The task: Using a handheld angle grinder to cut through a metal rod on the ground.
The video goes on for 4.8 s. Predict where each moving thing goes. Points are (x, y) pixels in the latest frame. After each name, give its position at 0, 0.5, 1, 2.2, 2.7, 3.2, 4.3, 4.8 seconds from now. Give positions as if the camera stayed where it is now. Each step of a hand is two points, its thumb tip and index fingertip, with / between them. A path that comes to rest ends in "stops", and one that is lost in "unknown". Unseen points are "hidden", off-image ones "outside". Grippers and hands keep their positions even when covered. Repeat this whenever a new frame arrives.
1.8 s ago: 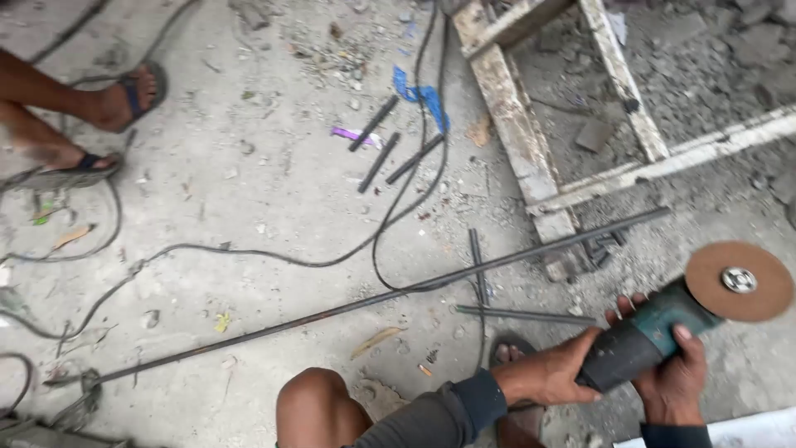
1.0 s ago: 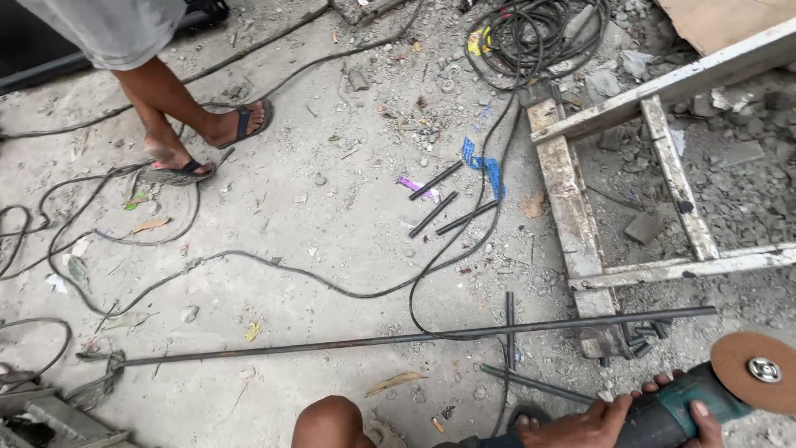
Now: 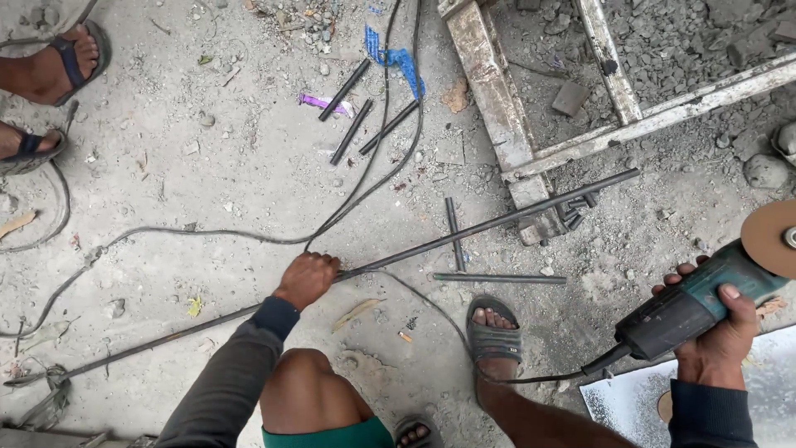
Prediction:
teal angle grinder with brown disc: (721, 284) (693, 242) (677, 228) (650, 251) (646, 239) (643, 229) (648, 257) (646, 254)
left hand: (330, 272)/(331, 265) (422, 249)/(409, 252) (430, 253)/(411, 257) (431, 255)/(410, 263) (426, 254)/(409, 262) (425, 252)/(409, 263) (430, 251)/(412, 256) (564, 367)/(568, 317)
right hand: (723, 288)/(703, 262) (680, 246)/(680, 220) (652, 247)/(666, 228) (613, 273)/(648, 247) unknown

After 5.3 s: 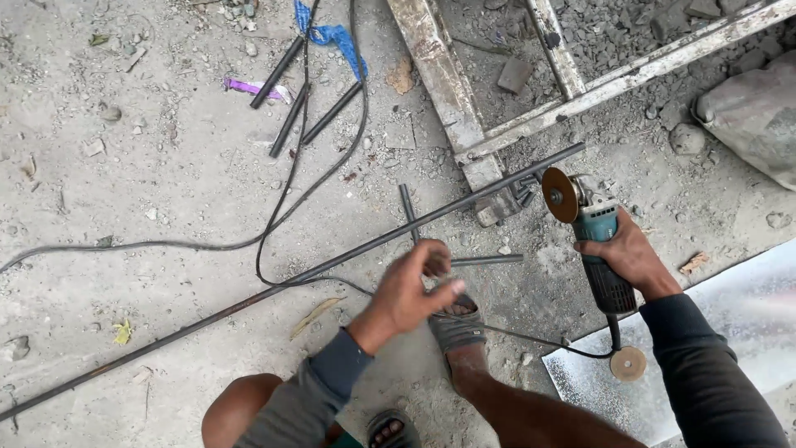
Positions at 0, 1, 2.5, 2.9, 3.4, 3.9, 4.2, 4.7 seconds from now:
teal angle grinder with brown disc: (596, 227) (585, 219) (576, 195) (584, 208) stops
left hand: (461, 285)/(450, 261) (381, 246)/(357, 255) (377, 246)/(360, 255) (382, 243)/(360, 253) stops
right hand: (578, 248)/(592, 220) (561, 243)/(581, 210) (557, 216)/(567, 197) (568, 230)/(585, 202) (569, 229)/(584, 209) (569, 229)/(582, 206) (571, 229)/(583, 207) (568, 230)/(603, 186)

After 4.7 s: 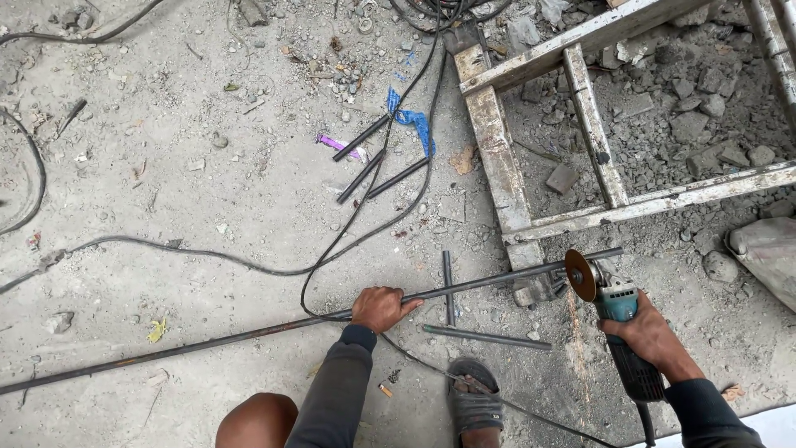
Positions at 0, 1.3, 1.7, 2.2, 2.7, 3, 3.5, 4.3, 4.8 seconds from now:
right hand: (601, 327)/(637, 292) (602, 327)/(617, 306) stops

